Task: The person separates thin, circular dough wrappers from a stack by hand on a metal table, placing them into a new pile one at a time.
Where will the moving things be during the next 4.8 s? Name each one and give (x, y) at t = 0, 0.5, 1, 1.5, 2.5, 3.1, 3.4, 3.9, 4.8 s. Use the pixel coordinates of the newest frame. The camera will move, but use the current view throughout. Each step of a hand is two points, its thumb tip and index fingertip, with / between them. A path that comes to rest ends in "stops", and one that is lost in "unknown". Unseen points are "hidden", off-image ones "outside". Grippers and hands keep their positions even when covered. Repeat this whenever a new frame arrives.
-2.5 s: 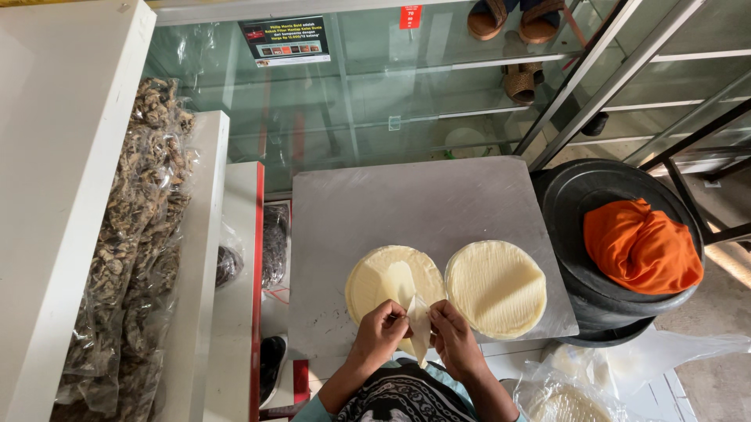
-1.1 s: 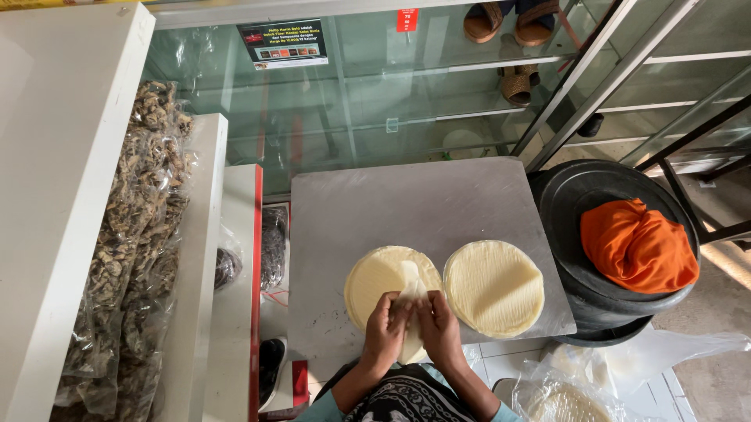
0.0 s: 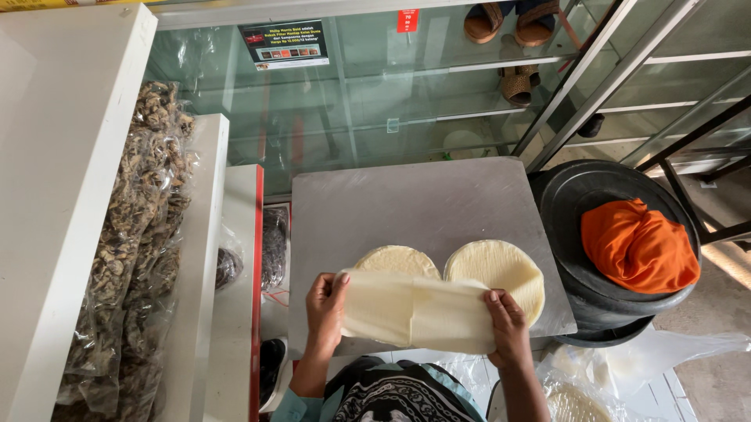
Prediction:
thin round dough wrapper: (441, 315) (568, 310) (498, 286) (495, 285) hidden hidden hidden hidden hidden
thin round dough wrapper: (373, 305) (330, 302) (345, 313) (383, 284) (497, 286) stops
stack of round dough wrappers: (395, 270) (395, 270) (395, 270) (395, 270) (395, 270) (386, 297) (397, 297) (402, 295) (403, 294)
left hand: (343, 277)/(345, 283) (303, 279)/(306, 284) (332, 288)/(333, 296) (408, 308)/(407, 306) (359, 288)/(342, 277) (363, 284)/(358, 285) (384, 287)/(387, 290) (400, 297)/(388, 280) (398, 301)/(392, 298)
right hand: (493, 294)/(484, 300) (606, 282)/(596, 284) (469, 296)/(468, 290) (452, 309)/(450, 299) (481, 304)/(473, 273) (459, 316)/(466, 284) (409, 316)/(405, 302) (409, 308)/(407, 304) (407, 306)/(403, 304)

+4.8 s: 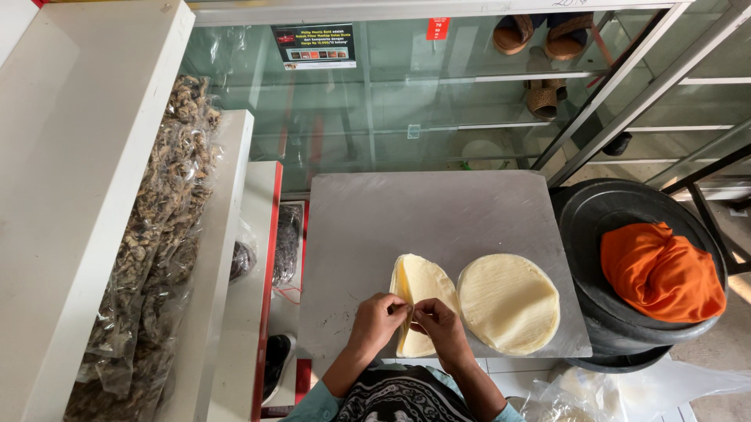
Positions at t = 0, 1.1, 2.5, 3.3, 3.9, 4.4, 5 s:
stack of round dough wrappers: (424, 300) (426, 300) (428, 301) (429, 301) (428, 300) (428, 301) (404, 304)
left hand: (409, 307)/(403, 304) (410, 310)/(407, 306) (414, 315)/(408, 312) (416, 318)/(411, 313) (413, 316)/(406, 312) (413, 318)/(408, 314) (373, 306)/(372, 300)
right hand: (417, 313)/(413, 311) (420, 314)/(417, 312) (420, 315)/(419, 314) (423, 318)/(424, 315) (422, 318)/(421, 314) (422, 318)/(419, 317) (469, 299)/(463, 303)

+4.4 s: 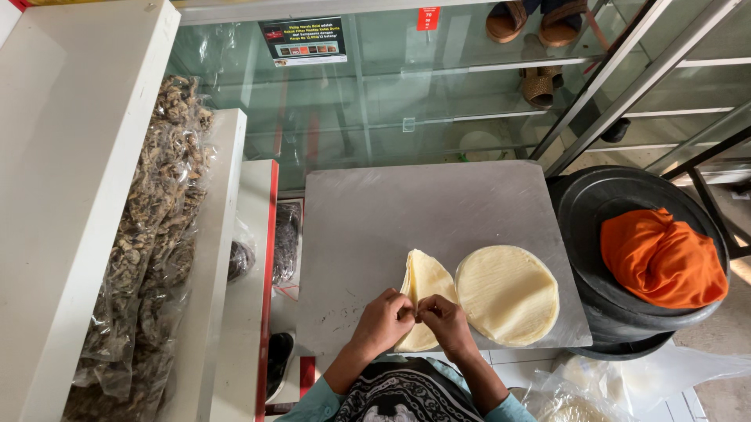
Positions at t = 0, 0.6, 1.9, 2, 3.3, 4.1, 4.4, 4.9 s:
stack of round dough wrappers: (426, 295) (403, 299) (396, 298) stops
thin bunch of dough wrappers: hidden (445, 297) (424, 314) (426, 317) (424, 321) (421, 325) (420, 326) (428, 327)
left hand: (412, 313)/(407, 309) (372, 302)/(371, 296) (416, 317)/(423, 314) (416, 317)/(424, 316) (432, 332)/(422, 327) (417, 316)/(406, 318) (418, 317)/(405, 309) (408, 320)/(403, 315)
right hand: (421, 313)/(418, 311) (468, 293)/(462, 296) (432, 320)/(428, 307) (434, 321)/(430, 307) (439, 323)/(430, 322) (440, 338)/(431, 329) (442, 338)/(433, 336) (464, 308)/(456, 312)

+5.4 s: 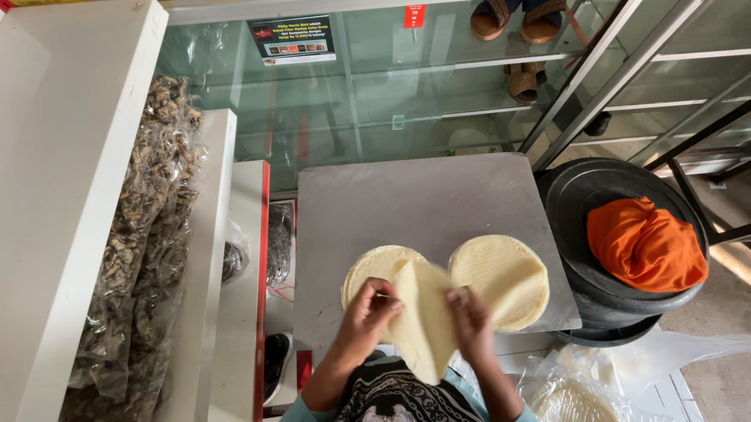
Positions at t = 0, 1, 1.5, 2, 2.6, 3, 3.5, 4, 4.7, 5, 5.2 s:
thin round dough wrapper: hidden hidden hidden hidden (438, 309) (476, 303) (467, 301) (435, 290) (484, 291) (494, 286) (494, 286)
thin bunch of dough wrappers: (422, 318) (412, 325) (418, 315) (418, 318) (409, 315) (371, 311) (384, 309) (396, 305) (402, 303) (398, 304) (395, 304)
left hand: (399, 303)/(395, 299) (411, 311)/(413, 309) (412, 319)/(417, 314) (414, 320)/(413, 318) (402, 316)/(401, 317) (355, 296)/(357, 297) (399, 295)/(400, 292) (380, 288)/(395, 292) (380, 293)/(376, 313) stops
right hand: (452, 295)/(442, 296) (429, 319)/(421, 300) (427, 322)/(424, 310) (429, 326)/(424, 313) (463, 298)/(454, 302) (542, 287)/(534, 287) (488, 282)/(483, 272) (461, 260)/(457, 261) (522, 266)/(524, 265) (538, 266)/(541, 264) (534, 267)/(542, 263)

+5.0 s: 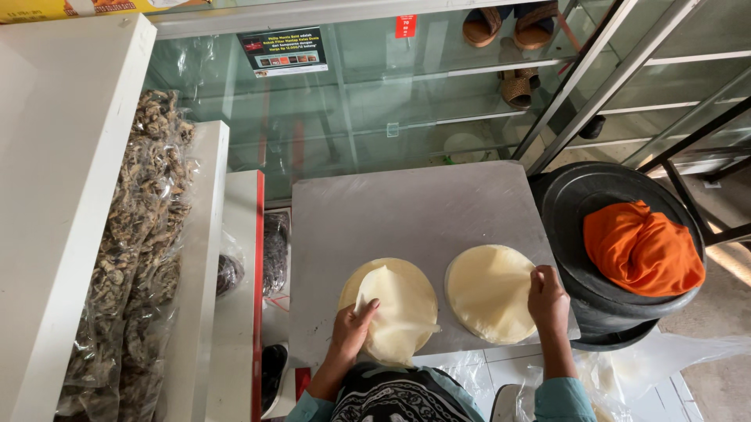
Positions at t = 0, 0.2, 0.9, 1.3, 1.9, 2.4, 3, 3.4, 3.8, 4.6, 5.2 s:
thin round dough wrapper: hidden hidden (402, 318) (434, 324) (484, 291) (481, 285) stops
thin bunch of dough wrappers: (394, 314) (392, 315) (393, 318) (378, 314) (373, 314) (392, 315) (397, 315) stops
left hand: (376, 302)/(376, 319) (373, 303)/(375, 321) (383, 298)/(401, 317) (377, 298)/(367, 312) (360, 302)/(363, 301) (385, 303)/(387, 308) (400, 317)/(403, 316) (404, 327)/(403, 327) (404, 330)/(405, 329) (402, 326)/(406, 326) (406, 337)/(405, 334)
right hand: (534, 273)/(537, 270) (530, 273)/(538, 270) (415, 325)/(416, 303) (426, 300)/(423, 288) (518, 278)/(519, 276) (481, 288)/(494, 276) (412, 324)/(411, 315) (410, 331)/(410, 321) (413, 329)/(412, 323) (423, 321)/(418, 324) (427, 321)/(423, 323)

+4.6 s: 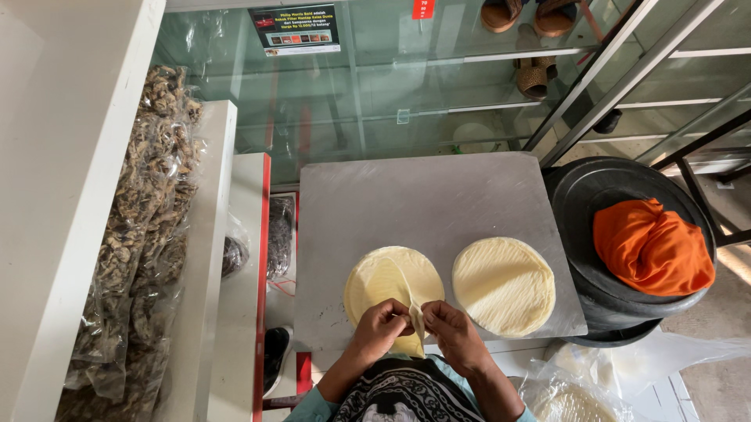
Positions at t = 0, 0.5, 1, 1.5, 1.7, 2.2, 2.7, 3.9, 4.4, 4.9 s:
thin round dough wrapper: hidden hidden hidden hidden (415, 307) (422, 306) (477, 291) (508, 283) hidden hidden
thin round dough wrapper: hidden hidden hidden hidden hidden hidden hidden (438, 290) (495, 288) (500, 287)
thin bunch of dough wrappers: (404, 307) (404, 309) (405, 306) (400, 305) (391, 307) (397, 305) (376, 302) (375, 315) stops
left hand: (405, 318)/(409, 318) (409, 330)/(408, 326) (412, 333)/(410, 328) (410, 312)/(405, 313) (403, 305)/(400, 309) (389, 299)/(388, 305) (340, 285)/(340, 291) (349, 284)/(352, 290) (355, 286)/(358, 292) (367, 286)/(372, 294)
right hand: (427, 314)/(422, 317) (431, 314)/(427, 317) (430, 315)/(429, 316) (413, 319)/(417, 301) (429, 306)/(425, 299) (432, 286)/(431, 290) (518, 261)/(525, 265) (449, 280)/(448, 277) (530, 264)/(533, 267) (530, 274)/(550, 266)

